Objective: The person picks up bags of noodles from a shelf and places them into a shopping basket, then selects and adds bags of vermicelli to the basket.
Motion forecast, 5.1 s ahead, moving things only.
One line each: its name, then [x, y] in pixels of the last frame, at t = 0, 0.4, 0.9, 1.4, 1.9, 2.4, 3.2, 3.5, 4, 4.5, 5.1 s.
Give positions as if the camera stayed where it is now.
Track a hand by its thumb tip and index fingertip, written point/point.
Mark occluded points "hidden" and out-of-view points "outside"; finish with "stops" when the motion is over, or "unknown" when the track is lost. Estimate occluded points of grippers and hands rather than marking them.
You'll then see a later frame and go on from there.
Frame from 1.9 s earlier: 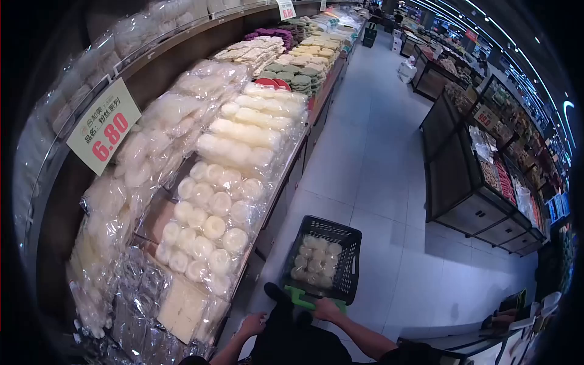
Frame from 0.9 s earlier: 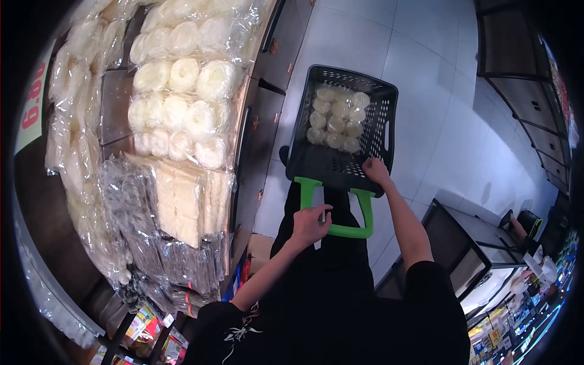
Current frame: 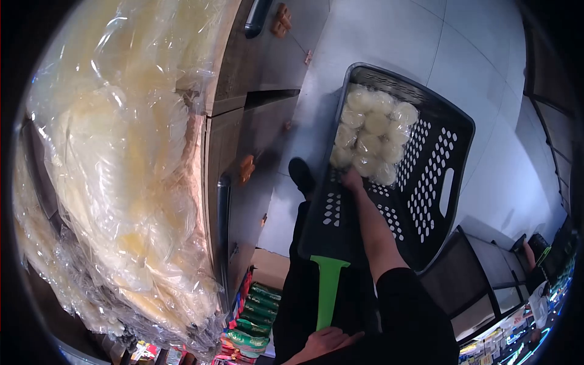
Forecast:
black shopping basket with green handle: [388, 169] [388, 169] [380, 235] outside outside outside [355, 268] [372, 263] [468, 277] [507, 90] [442, 59]
clear bag of vermicelli nests: [371, 134] [371, 136] [371, 172] outside [102, 269] [102, 252] [116, 233] [116, 234] [104, 248] stops
left hand: [347, 338]/[359, 331] [335, 338]/[340, 335] [350, 342]/[356, 335] outside/[279, 358] [56, 280]/[60, 254] [67, 250]/[55, 253] [78, 210]/[64, 206] [78, 211]/[62, 206] [365, 351]/[372, 333] [403, 305]/[421, 290] [417, 294]/[417, 268]
right hand: [339, 173]/[346, 167] [341, 167]/[348, 170] [397, 217]/[391, 225] unknown

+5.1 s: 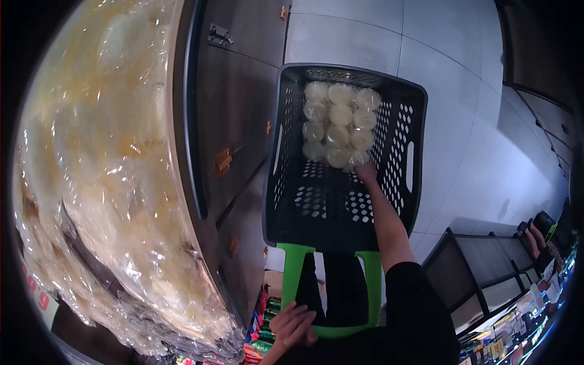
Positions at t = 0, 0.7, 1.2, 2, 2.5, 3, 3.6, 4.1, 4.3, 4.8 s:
black shopping basket with green handle: [345, 160] [349, 155] [320, 243] outside outside outside [314, 249] [344, 207] [344, 189] [331, 169]
clear bag of vermicelli nests: [363, 128] [359, 132] [368, 133] [202, 319] [146, 208] [143, 224] [123, 268] [120, 272] stops
left hand: [310, 326]/[312, 313] [313, 326]/[314, 312] [309, 329]/[307, 324] outside [101, 256]/[108, 244] [95, 264]/[87, 259] [175, 313]/[131, 308] [173, 306]/[132, 302] [236, 339]/[211, 334] [324, 314]/[324, 303]
right hand: [353, 165]/[361, 156] [353, 161]/[363, 164] [388, 184]/[378, 177] outside [151, 309]/[149, 293] [270, 325]/[267, 313] [347, 282]/[348, 273] [348, 271]/[348, 260] [346, 254]/[347, 241] [354, 190]/[356, 180]

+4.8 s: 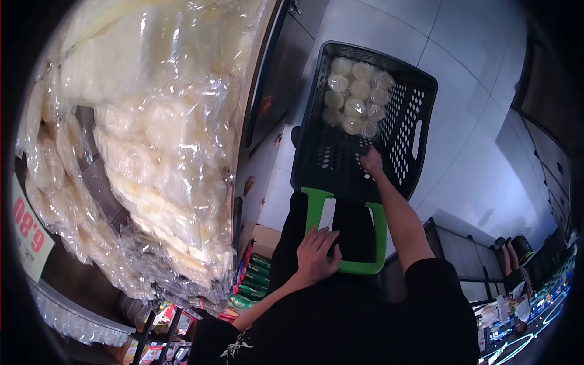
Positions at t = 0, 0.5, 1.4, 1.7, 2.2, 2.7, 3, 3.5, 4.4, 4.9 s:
black shopping basket with green handle: [365, 126] [363, 117] [363, 116] [347, 156] [256, 284] [256, 284] [256, 284] [256, 284] [326, 189] [349, 172]
clear bag of vermicelli nests: [358, 99] [358, 99] [355, 99] [370, 153] [272, 340] [163, 253] [163, 233] [166, 242] [165, 249] [158, 250]
left hand: [333, 245]/[337, 233] [332, 247]/[336, 241] [331, 250]/[338, 239] [326, 246]/[331, 235] [203, 328]/[244, 307] [126, 254]/[132, 239] [140, 234]/[137, 231] [139, 228]/[125, 225] [137, 241]/[120, 237] [185, 250]/[165, 239]
right hand: [362, 156]/[365, 149] [350, 130]/[365, 124] [353, 121]/[354, 122] [391, 171]/[383, 167] outside [199, 290]/[195, 273] [193, 259]/[189, 242] [201, 271]/[188, 256] [370, 240]/[373, 231] [370, 235]/[372, 226]

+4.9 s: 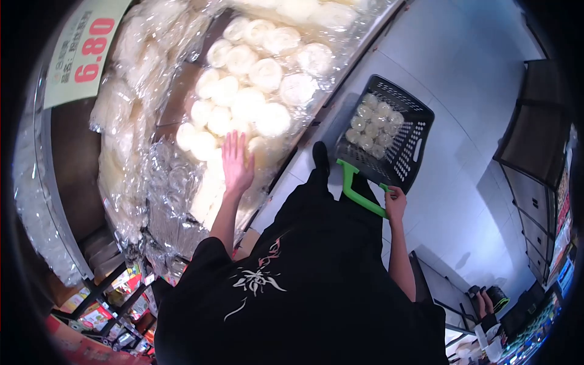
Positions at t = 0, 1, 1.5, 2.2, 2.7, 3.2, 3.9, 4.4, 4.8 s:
black shopping basket with green handle: [385, 133] [395, 124] [382, 138] [380, 144] [395, 121] [360, 139] [207, 245] stops
clear bag of vermicelli nests: [388, 135] [388, 135] [388, 135] [389, 136] [395, 132] [380, 177] [285, 136] [225, 129] [230, 126]
left hand: [253, 154]/[245, 133] [371, 194]/[373, 184] [366, 200]/[367, 192] [356, 202]/[361, 195] [369, 192]/[372, 185] [356, 175]/[359, 180] [239, 147]/[260, 130] [195, 119]/[196, 118] [203, 114]/[183, 112]
right hand: [387, 193]/[389, 188] [386, 165]/[387, 163] [379, 164]/[382, 160] [379, 161]/[380, 160] [400, 153]/[399, 151] [402, 199]/[403, 197] [331, 241]/[328, 240] [273, 156]/[267, 153] [256, 180]/[247, 169]

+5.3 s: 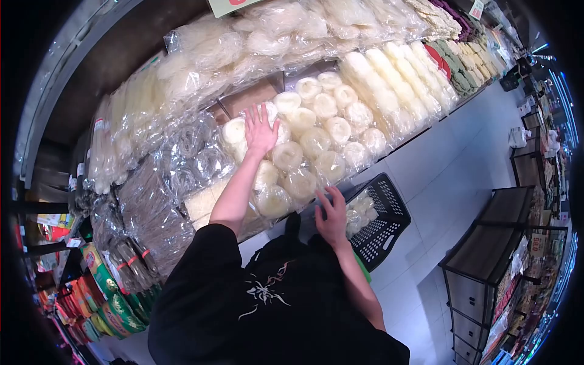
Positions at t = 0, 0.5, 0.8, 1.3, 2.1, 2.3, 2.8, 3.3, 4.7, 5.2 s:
black shopping basket with green handle: [374, 221] [378, 219] [390, 217] [413, 214] [371, 218] [364, 222] [364, 222] [367, 219] [413, 211] [413, 211]
clear bag of vermicelli nests: [355, 213] [355, 213] [355, 213] [355, 213] [355, 213] [355, 213] [356, 213] [355, 213] [393, 232] [362, 136]
left hand: [278, 121]/[261, 104] [279, 120]/[264, 102] [364, 211]/[372, 194] [365, 253]/[364, 249] [357, 251]/[361, 248] [357, 256]/[361, 250] [359, 258]/[361, 252] [360, 255]/[361, 251] [383, 188]/[396, 200] [356, 102]/[353, 107]
right hand: [319, 208]/[317, 194] [365, 259]/[368, 256] [364, 256]/[365, 255] [367, 248]/[366, 245] [347, 232]/[347, 232] [340, 230]/[343, 232] [341, 227]/[341, 229] [341, 229]/[340, 231] [427, 282]/[423, 282] [397, 189]/[395, 191]

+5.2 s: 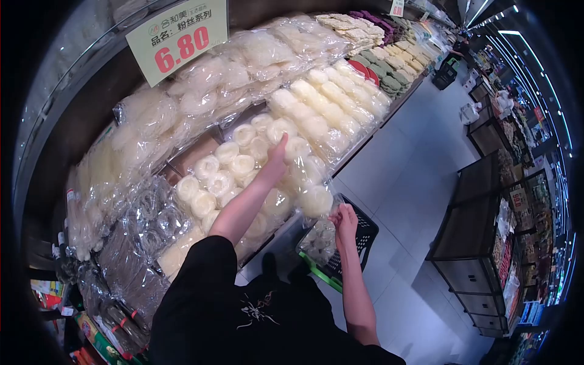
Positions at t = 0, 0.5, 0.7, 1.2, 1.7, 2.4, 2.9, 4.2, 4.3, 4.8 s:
black shopping basket with green handle: [339, 243] [339, 237] [341, 238] [342, 237] [347, 235] [358, 225] [343, 230] [353, 221] [352, 220] [335, 227]
clear bag of vermicelli nests: [300, 166] [286, 139] [287, 141] [290, 140] [292, 140] [290, 149] stops
clear bag of vermicelli nests: hidden hidden hidden hidden [323, 239] [323, 239] [323, 239] [329, 235] [334, 240] [359, 245]
left hand: [286, 137]/[286, 142] [275, 125]/[272, 127] [289, 134]/[264, 125] [299, 143]/[277, 128] [306, 152]/[296, 135] [333, 269]/[336, 263] [327, 270]/[333, 264] [328, 271]/[336, 266] [330, 269]/[336, 266] [334, 245]/[337, 254]
right hand: [340, 206]/[338, 208] [342, 280]/[343, 276] [352, 295]/[355, 292] [341, 283]/[342, 282] [342, 281]/[342, 281] [337, 268]/[335, 268] [314, 251]/[313, 252] [335, 248]/[333, 248] [344, 250]/[343, 251] [387, 263]/[384, 265]

